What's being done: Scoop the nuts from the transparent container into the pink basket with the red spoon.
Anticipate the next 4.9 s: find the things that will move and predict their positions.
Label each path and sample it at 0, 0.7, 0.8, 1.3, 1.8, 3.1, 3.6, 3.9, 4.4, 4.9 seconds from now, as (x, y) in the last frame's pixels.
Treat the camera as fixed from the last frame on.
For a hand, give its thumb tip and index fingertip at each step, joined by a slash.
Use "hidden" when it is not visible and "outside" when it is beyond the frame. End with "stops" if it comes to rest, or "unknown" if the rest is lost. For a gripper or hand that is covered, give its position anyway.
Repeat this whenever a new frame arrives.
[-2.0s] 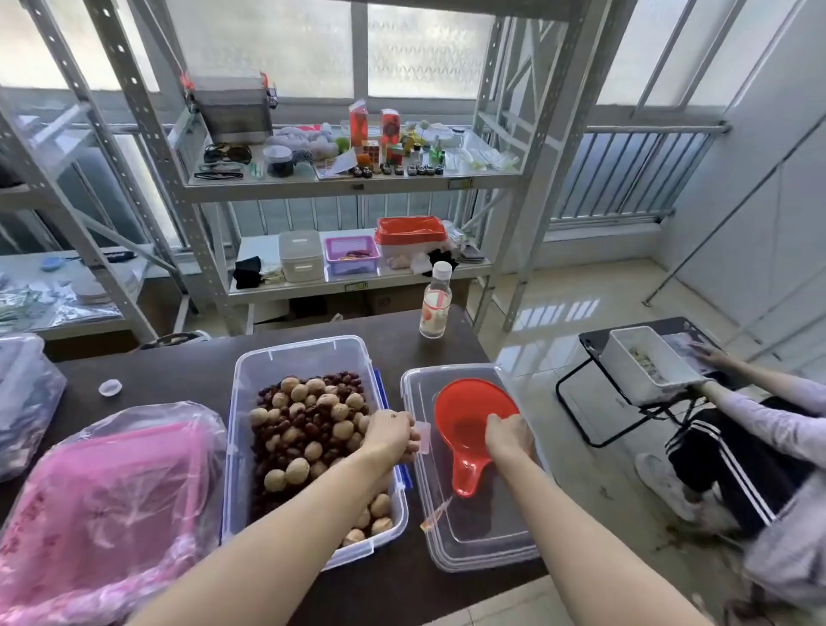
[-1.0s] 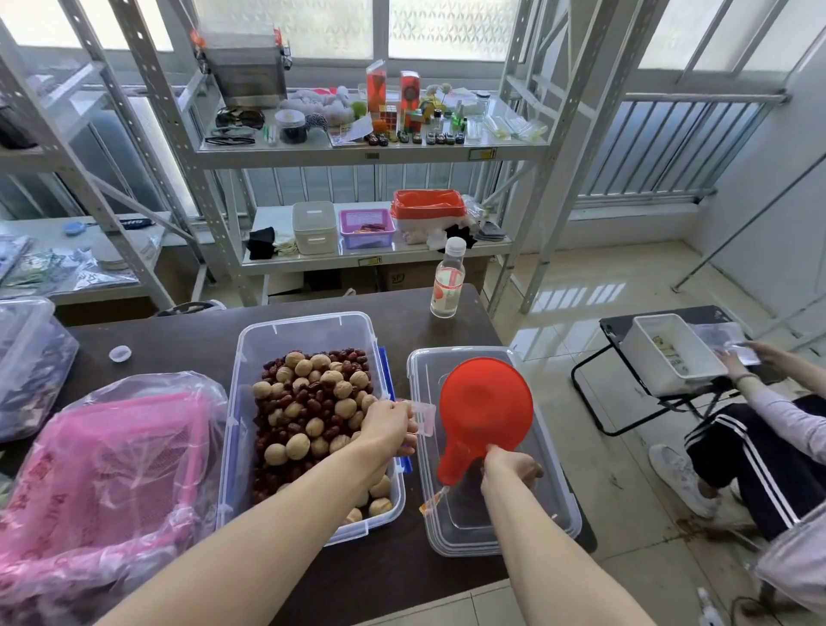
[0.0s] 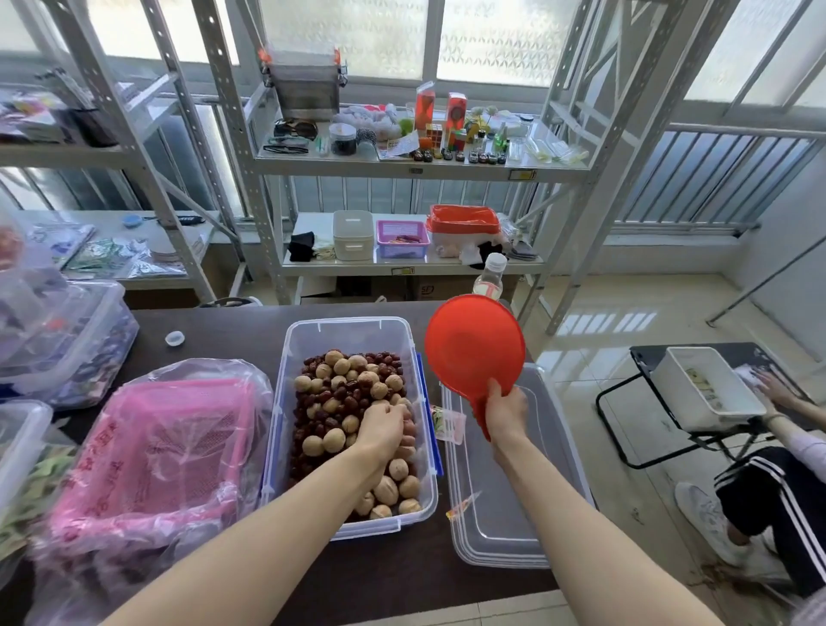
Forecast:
red plastic scoop: (475, 350) (369, 342) (363, 341) (363, 354) (361, 358) (352, 393) (354, 404) (360, 405) (344, 379) (256, 370)
scoopful of walnuts and red dates: hidden hidden hidden hidden hidden hidden (335, 412) (341, 410) (325, 381) (240, 376)
left hand: (400, 412)/(414, 419) (293, 450)/(296, 449) (286, 455)/(288, 453) (278, 477)/(270, 471) (278, 475)/(274, 468) (281, 471)/(273, 471) (279, 473)/(274, 472) (278, 471)/(271, 469) (276, 469)/(268, 469) (212, 467)/(210, 468)
right hand: (488, 375)/(480, 384) (412, 358)/(405, 322) (402, 364)/(393, 319) (394, 387)/(392, 337) (387, 397)/(392, 346) (385, 413)/(377, 418) (371, 448)/(363, 443) (379, 447)/(376, 441) (365, 421)/(365, 417) (289, 411)/(287, 408)

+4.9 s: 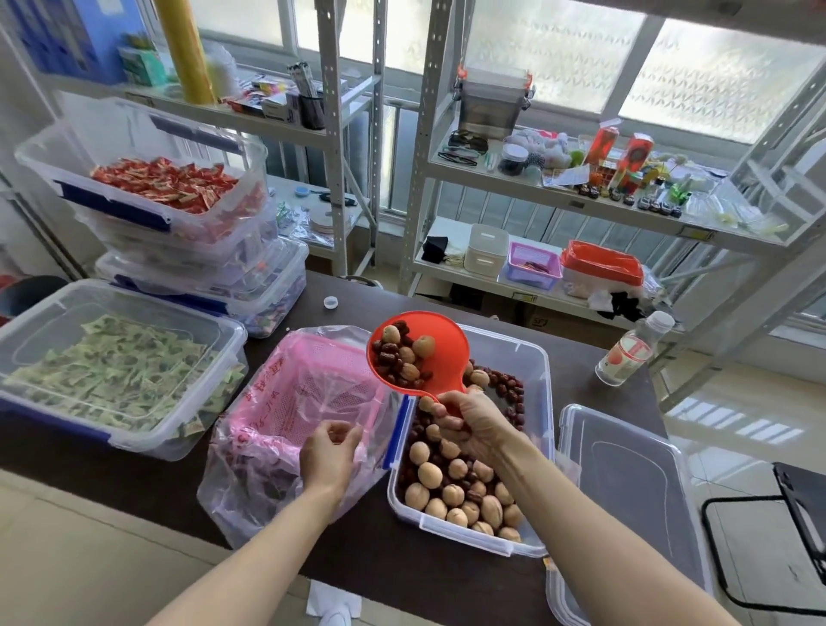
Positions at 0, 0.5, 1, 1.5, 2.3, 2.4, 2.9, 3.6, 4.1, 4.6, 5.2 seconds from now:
red plastic scoop: (421, 356) (349, 367) (328, 394) (329, 395) (354, 354) (363, 346) (474, 345) (487, 396) (471, 407) (465, 432) (474, 419)
scoopful of walnuts and red dates: (401, 356) (335, 374) (328, 403) (320, 414) stops
scoopful of walnuts and red dates: hidden hidden hidden hidden hidden hidden hidden hidden hidden (440, 436) (453, 414)
left hand: (358, 426)/(354, 426) (269, 434)/(265, 445) (290, 441)/(284, 450) (302, 442)/(294, 447) (306, 427)/(307, 438) (326, 416)/(324, 427) (407, 447)/(389, 435) (403, 474)/(404, 478) (403, 475)/(405, 477) (403, 475)/(407, 477) (399, 475)/(397, 474)
right hand: (436, 403)/(439, 399) (377, 406)/(377, 402) (370, 417)/(355, 410) (368, 415)/(358, 378) (399, 388)/(389, 334) (402, 379)/(403, 329) (502, 379)/(512, 343) (517, 440)/(528, 398) (491, 454)/(491, 450) (480, 480)/(479, 483) (486, 464)/(489, 466)

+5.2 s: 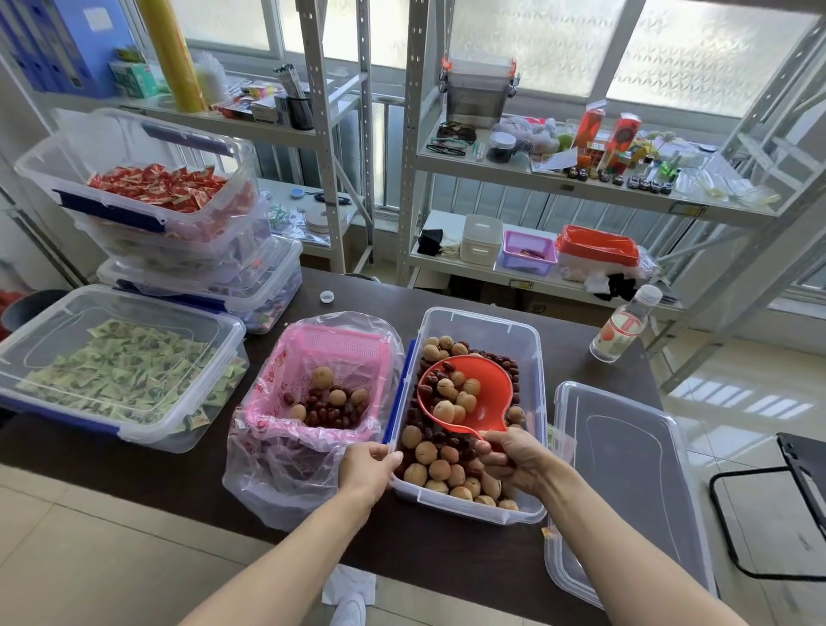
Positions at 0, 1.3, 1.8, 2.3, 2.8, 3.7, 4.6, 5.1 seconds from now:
red plastic scoop: (467, 396) (346, 358) (322, 372) (317, 362) (340, 337) (483, 351) (474, 425) (458, 430)
scoopful of walnuts and red dates: (448, 394) (336, 367) (319, 382) (313, 384) (318, 384) hidden hidden hidden
left hand: (397, 454)/(395, 453) (283, 429)/(289, 440) (296, 410)/(294, 432) (295, 427)/(296, 429) (293, 411)/(286, 433) (405, 452)/(392, 440) (391, 472)/(393, 462) (391, 473)/(394, 465)
right hand: (481, 439)/(483, 440) (376, 394)/(375, 394) (362, 399)/(353, 406) (358, 386)/(352, 376) (384, 369)/(379, 331) (519, 387)/(517, 353) (527, 440)/(516, 444) (503, 451)/(494, 446)

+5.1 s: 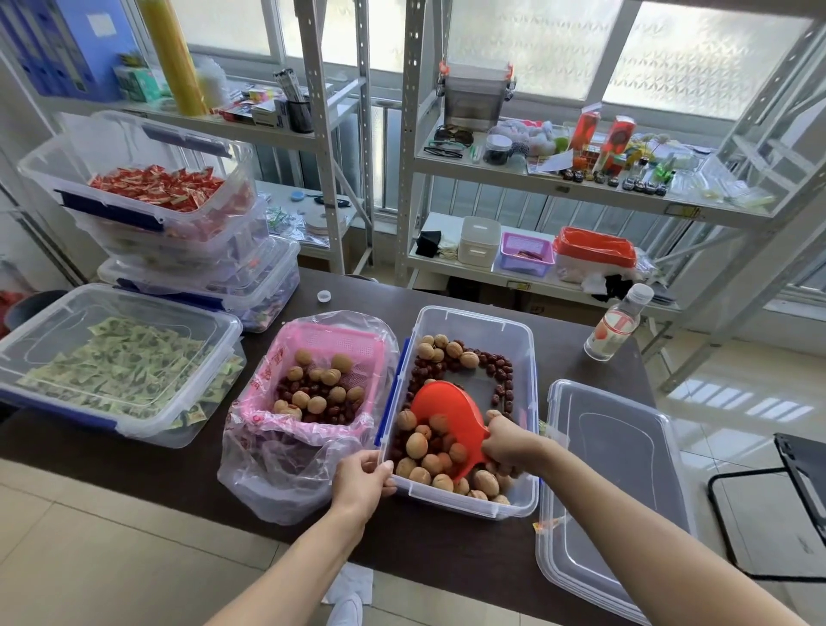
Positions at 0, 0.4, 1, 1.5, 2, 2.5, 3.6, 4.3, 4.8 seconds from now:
red plastic scoop: (450, 426) (454, 428) (466, 402) (439, 354) (370, 344) (347, 351) (349, 326) (474, 353) (477, 384)
scoopful of walnuts and red dates: hidden (426, 436) (441, 405) (415, 360) (353, 352) (340, 361) hidden hidden hidden
left hand: (384, 467)/(387, 460) (384, 466)/(387, 458) (383, 467)/(385, 460) (372, 444)/(373, 438) (293, 420)/(292, 419) (294, 422)/(284, 433) (295, 419)/(288, 426) (389, 435)/(381, 432) (388, 455)/(384, 436)
right hand: (494, 446)/(486, 441) (481, 466)/(481, 471) (492, 443)/(494, 447) (463, 393)/(463, 398) (398, 379)/(398, 379) (383, 382)/(374, 390) (403, 354)/(390, 313) (522, 382)/(515, 344) (527, 387)/(517, 361)

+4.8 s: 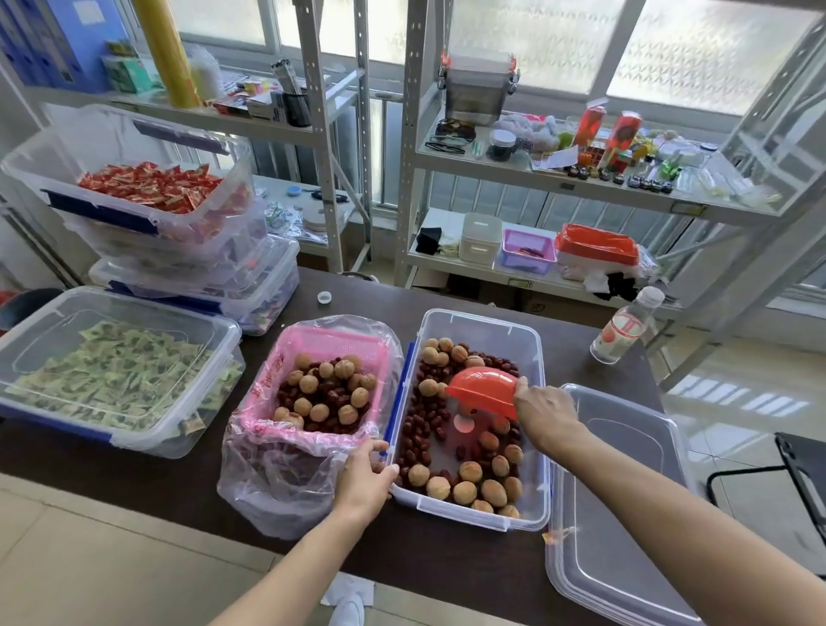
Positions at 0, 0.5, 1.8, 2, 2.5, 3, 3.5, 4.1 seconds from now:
red plastic scoop: (485, 392) (488, 433) (460, 443) (460, 433) (470, 401) (419, 360) (365, 351) (343, 358)
scoopful of walnuts and red dates: hidden hidden (433, 444) (434, 435) (447, 400) (396, 362) (350, 356) (335, 370)
left hand: (395, 468)/(391, 447) (391, 468)/(389, 449) (392, 468)/(388, 450) (391, 467)/(389, 447) (391, 468)/(389, 446) (370, 445)/(367, 443) (299, 442)/(303, 450) (299, 431)/(296, 438)
right hand: (538, 396)/(527, 368) (532, 417)/(521, 415) (490, 477)/(496, 485) (490, 470)/(493, 474) (503, 439)/(506, 442) (451, 394)/(452, 399) (401, 383)/(398, 384) (389, 380)/(382, 387)

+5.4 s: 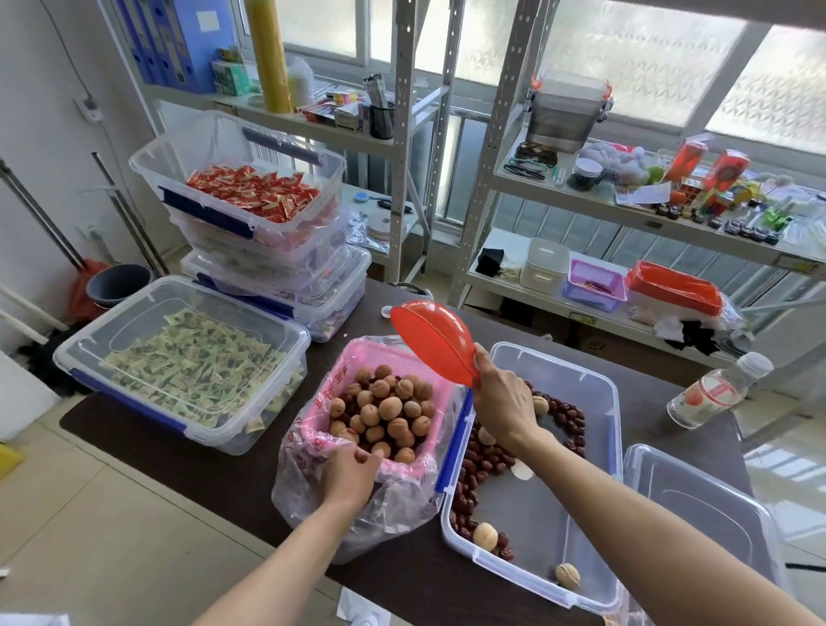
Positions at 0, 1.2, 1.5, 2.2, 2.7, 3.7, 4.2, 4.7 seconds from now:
red plastic scoop: (436, 342) (570, 397) (548, 388) (522, 410) (504, 456) (545, 450) (491, 389) (422, 374)
scoopful of walnuts and red dates: hidden (516, 408) (514, 408) (506, 433) (489, 466) (521, 443) (469, 388) (407, 377)
left hand: (381, 450)/(371, 468) (460, 476)/(450, 471) (456, 477)/(446, 470) (460, 476)/(452, 472) (460, 478)/(451, 473) (461, 476)/(458, 476) (376, 456)/(378, 459) (352, 444)/(351, 464)
right hand: (481, 377)/(477, 338) (612, 445)/(619, 402) (583, 431)/(591, 392) (548, 459)/(555, 434) (524, 515)/(522, 507) (552, 508)/(563, 515) (509, 444)/(516, 445) (454, 422)/(449, 420)

